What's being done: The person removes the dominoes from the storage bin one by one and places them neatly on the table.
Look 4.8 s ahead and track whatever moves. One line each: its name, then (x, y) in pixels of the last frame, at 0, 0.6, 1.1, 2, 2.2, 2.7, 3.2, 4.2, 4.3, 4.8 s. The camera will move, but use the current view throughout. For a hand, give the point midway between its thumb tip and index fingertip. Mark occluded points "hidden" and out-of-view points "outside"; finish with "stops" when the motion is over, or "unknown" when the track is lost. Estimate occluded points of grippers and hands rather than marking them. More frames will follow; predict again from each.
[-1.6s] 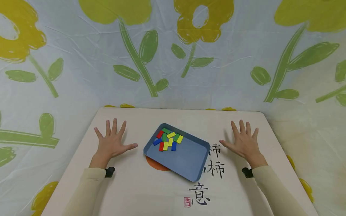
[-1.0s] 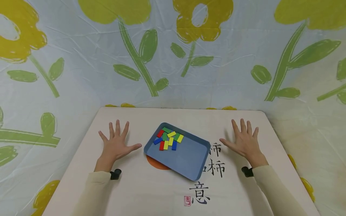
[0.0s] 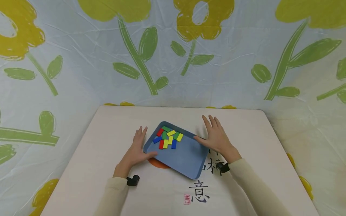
blue domino: (174, 144) (174, 144) (174, 144) (172, 145) (172, 145) (172, 145) (180, 138) (204, 128) stops
right hand: (200, 127) (181, 134) (174, 142) (170, 145) (170, 145) (171, 147) (178, 140) (204, 129) (205, 129) (206, 130)

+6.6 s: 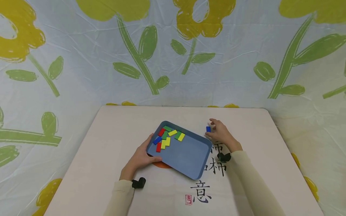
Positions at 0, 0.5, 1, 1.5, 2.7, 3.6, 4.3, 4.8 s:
yellow domino: (168, 142) (168, 142) (168, 142) (168, 142) (167, 142) (166, 142) (171, 139) (182, 129)
right hand: (208, 127) (193, 125) (176, 138) (169, 141) (166, 143) (166, 144) (171, 140) (182, 130)

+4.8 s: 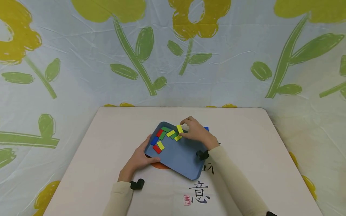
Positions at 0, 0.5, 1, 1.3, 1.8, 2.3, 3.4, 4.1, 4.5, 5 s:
yellow domino: (180, 129) (200, 124) (210, 128) (211, 130) (211, 130) (211, 130) hidden (211, 131) stops
right hand: (180, 131) (201, 126) (211, 130) (212, 131) (212, 132) (212, 132) (194, 125) (166, 141) (161, 146) (160, 147)

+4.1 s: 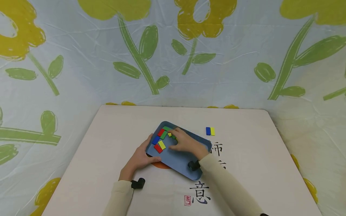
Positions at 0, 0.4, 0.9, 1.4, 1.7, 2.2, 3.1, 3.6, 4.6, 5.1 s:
yellow domino: (162, 145) (162, 145) (162, 145) (163, 145) (166, 144) (176, 137) (201, 125) (214, 128) (218, 131) (218, 131)
right hand: (168, 140) (163, 145) (162, 146) (162, 147) (165, 146) (176, 138) (202, 126) (214, 130) (219, 132) (218, 133)

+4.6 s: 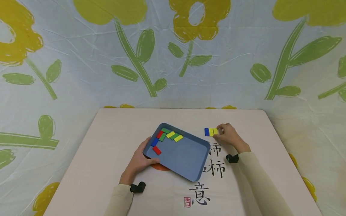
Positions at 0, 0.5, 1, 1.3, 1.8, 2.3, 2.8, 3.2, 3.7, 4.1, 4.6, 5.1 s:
red domino: (157, 151) (157, 151) (157, 151) (157, 151) (157, 151) (157, 151) (157, 151) (157, 150) (157, 151) (160, 150) (163, 148) (166, 146)
right hand: (217, 133) (216, 133) (215, 127) (205, 128) (179, 131) (162, 141) (157, 150) (156, 151) (157, 152) (159, 152) (162, 150) (165, 148)

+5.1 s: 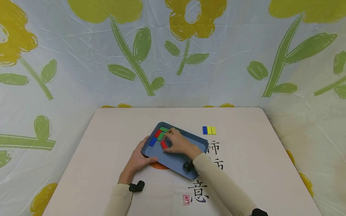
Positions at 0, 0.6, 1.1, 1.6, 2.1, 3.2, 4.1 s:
red domino: (164, 145) (169, 140) (174, 134) (181, 133) (190, 131) (210, 131) (217, 130)
right hand: (163, 147) (169, 141) (174, 137) (181, 135) (190, 132) (211, 132) (218, 132)

